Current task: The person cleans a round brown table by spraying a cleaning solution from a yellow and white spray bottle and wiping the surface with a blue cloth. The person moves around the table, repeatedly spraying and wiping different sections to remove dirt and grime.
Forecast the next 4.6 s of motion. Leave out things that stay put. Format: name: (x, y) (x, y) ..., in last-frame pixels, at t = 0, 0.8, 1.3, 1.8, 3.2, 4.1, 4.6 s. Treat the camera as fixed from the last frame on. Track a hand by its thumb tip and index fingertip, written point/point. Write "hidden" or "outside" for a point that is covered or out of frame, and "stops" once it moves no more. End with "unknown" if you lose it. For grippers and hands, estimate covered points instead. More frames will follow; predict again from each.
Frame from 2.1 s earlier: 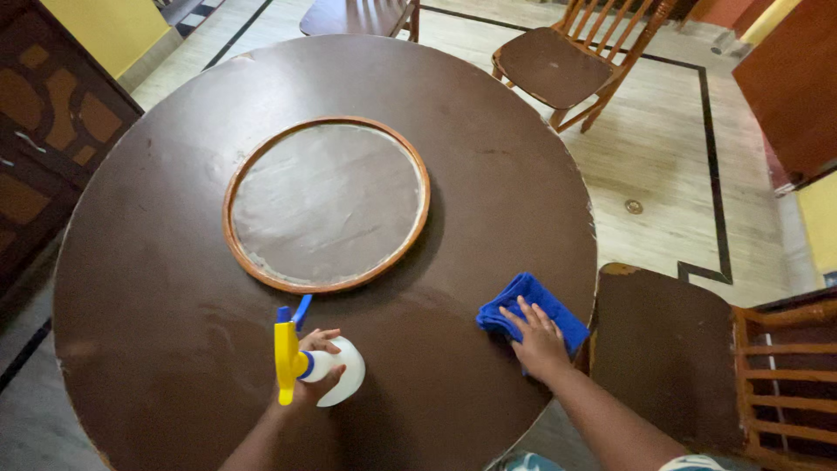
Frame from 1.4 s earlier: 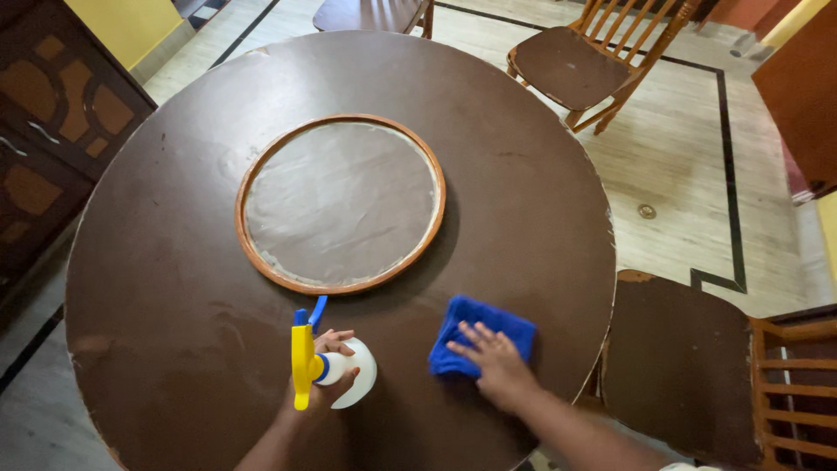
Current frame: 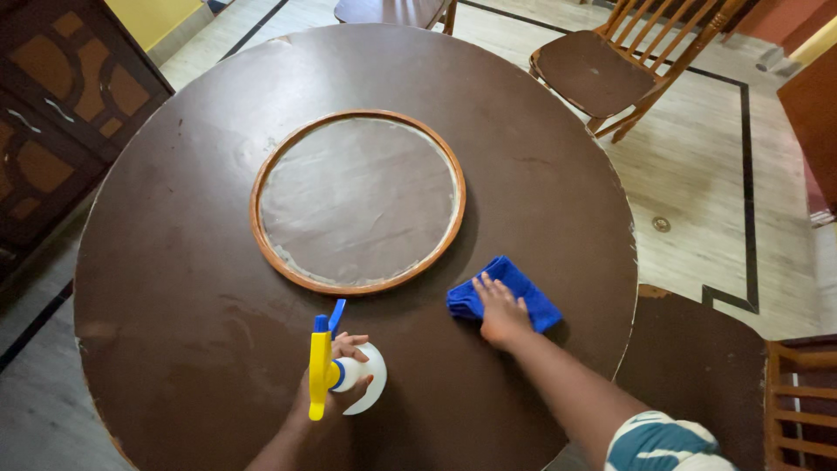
yellow and white spray bottle: (348, 373) (344, 372) (342, 373) (342, 372) (345, 373) (359, 419) (356, 417)
blue cloth: (505, 297) (430, 315) (438, 299) (506, 269) (614, 384) (493, 411) (562, 399)
left hand: (373, 377)/(361, 357) (367, 378)/(357, 357) (366, 380)/(354, 356) (364, 380)/(355, 358) (367, 381)/(358, 362) (383, 429)/(375, 405) (377, 428)/(372, 401)
right hand: (492, 322)/(476, 278) (408, 338)/(390, 304) (416, 324)/(408, 287) (486, 292)/(477, 254) (595, 418)/(586, 374) (486, 460)/(456, 417) (540, 431)/(524, 384)

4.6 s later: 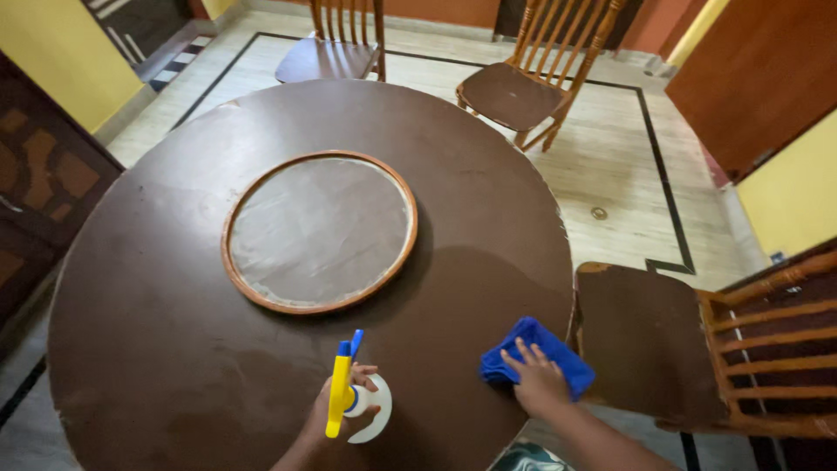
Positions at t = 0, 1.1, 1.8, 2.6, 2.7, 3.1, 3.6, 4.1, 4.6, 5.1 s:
yellow and white spray bottle: (357, 400) (447, 354) (473, 330) (501, 313) (500, 314) (492, 320) (487, 319) (488, 316) (484, 300) (487, 313)
blue cloth: (536, 358) (567, 308) (579, 286) (642, 294) (650, 297) (654, 304) (647, 309) (648, 315) (642, 317) (639, 312)
left hand: (377, 407)/(369, 384) (466, 359)/(454, 342) (474, 318)/(437, 283) (539, 281)/(530, 277) (538, 281)/(528, 276) (527, 284)/(520, 282) (526, 280)/(512, 276) (524, 274)/(509, 267) (492, 251)/(479, 254) (509, 265)/(490, 255)
right hand: (523, 391)/(503, 355) (577, 342)/(541, 321) (593, 312)/(561, 301) (650, 295)/(642, 280) (654, 295)/(647, 281) (663, 304)/(655, 289) (656, 310)/(644, 294) (655, 317)/(644, 303) (649, 320)/(638, 305) (645, 314)/(635, 296)

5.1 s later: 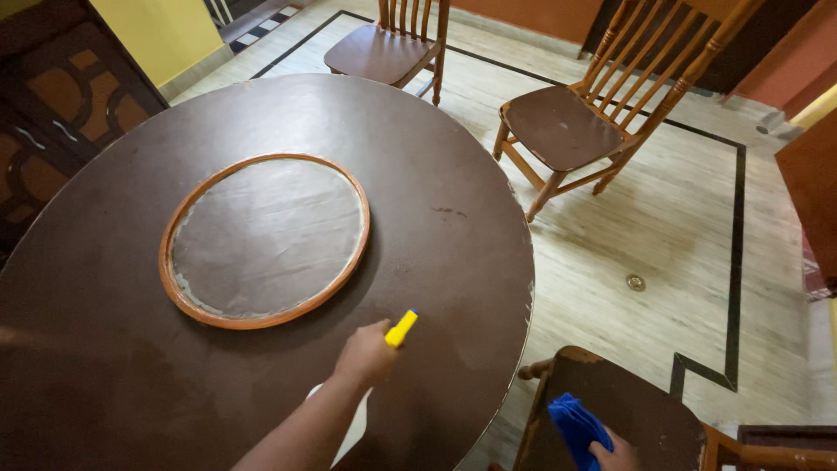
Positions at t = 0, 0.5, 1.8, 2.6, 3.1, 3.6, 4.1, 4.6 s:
yellow and white spray bottle: (353, 390) (348, 411) (324, 382) (314, 392) (311, 392) (320, 387) (329, 380) (334, 377)
blue cloth: (578, 428) (584, 436) (459, 379) (484, 340) (422, 407) (433, 400) (507, 314) (475, 315)
left hand: (401, 341)/(391, 321) (431, 391)/(425, 375) (330, 364)/(327, 322) (322, 371)/(318, 328) (318, 363)/(319, 324) (328, 367)/(322, 324) (335, 359)/(320, 320) (336, 362)/(322, 320)
right hand: (583, 433)/(583, 406) (590, 443)/(585, 415) (467, 421)/(431, 397) (493, 375)/(463, 350) (435, 453)/(402, 424) (453, 443)/(415, 420) (524, 346)/(490, 326) (489, 353)/(456, 330)

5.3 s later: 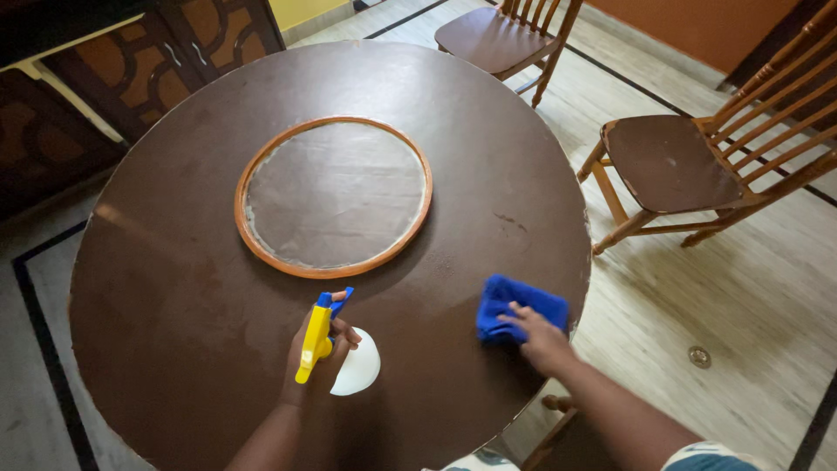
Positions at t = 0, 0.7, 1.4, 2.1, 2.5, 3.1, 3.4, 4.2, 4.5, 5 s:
yellow and white spray bottle: (339, 353) (336, 353) (336, 339) (336, 334) (330, 332) (328, 327) (330, 326) (332, 331) stops
blue cloth: (521, 311) (450, 324) (493, 266) (397, 281) (348, 285) (406, 259) (450, 236) (437, 285) (486, 266) (505, 277)
left hand: (345, 340)/(343, 296) (342, 343)/(340, 294) (341, 334)/(340, 286) (343, 328)/(343, 284) (341, 327)/(340, 281) (337, 326)/(336, 278) (337, 324)/(336, 278) (336, 334)/(336, 283) stops
right hand: (535, 350)/(505, 320) (447, 368)/(423, 333) (490, 300)/(482, 265) (376, 313)/(374, 301) (339, 321)/(331, 304) (406, 270)/(403, 259) (446, 240)/(452, 223) (432, 318)/(422, 293) (504, 298)/(477, 269) (515, 315)/(490, 280)

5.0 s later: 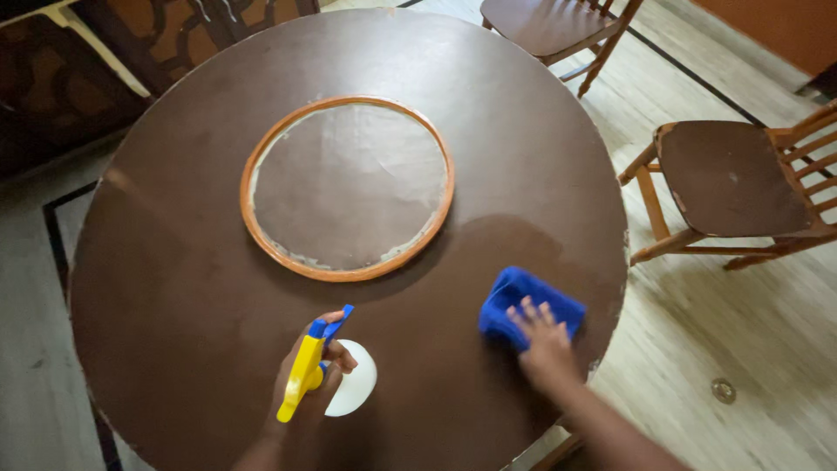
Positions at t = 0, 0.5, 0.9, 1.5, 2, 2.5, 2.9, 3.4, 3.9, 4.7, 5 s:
yellow and white spray bottle: (328, 374) (333, 374) (330, 380) (333, 380) (338, 382) (329, 393) (324, 384) (347, 376) (409, 368) (449, 323) (427, 333)
blue cloth: (530, 309) (592, 297) (585, 323) (585, 327) (582, 316) (551, 366) (530, 401) (543, 379) (578, 310) (581, 304) (581, 298)
left hand: (336, 368)/(338, 318) (338, 372)/(338, 319) (339, 371)/(334, 322) (337, 375)/(333, 329) (344, 372)/(341, 325) (339, 374)/(332, 329) (339, 365)/(326, 321) (360, 360)/(354, 320) (422, 359)/(417, 306) (476, 295)/(486, 256) (474, 286)/(466, 262)
right hand: (535, 353)/(512, 310) (596, 338)/(580, 295) (581, 370)/(565, 322) (596, 378)/(570, 328) (573, 355)/(564, 312) (544, 412)/(531, 363) (518, 446)/(507, 395) (546, 425)/(522, 382) (582, 346)/(560, 313) (595, 347)/(564, 309) (597, 342)/(565, 301)

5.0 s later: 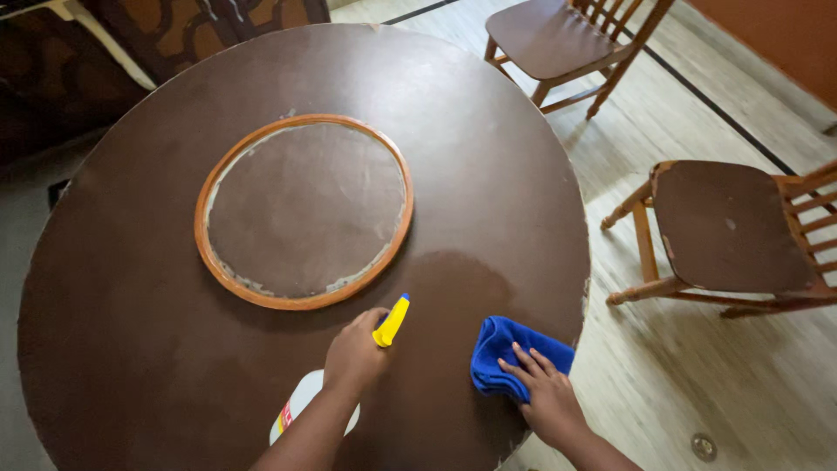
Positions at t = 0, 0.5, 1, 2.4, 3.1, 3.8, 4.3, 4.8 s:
yellow and white spray bottle: (332, 390) (333, 376) (339, 367) (339, 365) (357, 377) (351, 381) (293, 410) (247, 416)
blue cloth: (518, 357) (514, 354) (515, 353) (516, 355) (516, 353) (514, 353) (513, 313) (479, 295)
left hand: (391, 342)/(388, 315) (386, 318)/(378, 299) (390, 310)/(383, 290) (407, 321)/(402, 303) (439, 358)/(435, 336) (426, 345)/(425, 324) (354, 359)/(349, 331) (252, 388)/(235, 347)
right hand: (528, 408)/(501, 359) (519, 402)/(495, 355) (521, 400)/(495, 353) (519, 401)/(496, 356) (517, 399)/(494, 354) (520, 402)/(493, 355) (512, 351)/(496, 316) (476, 339)/(457, 299)

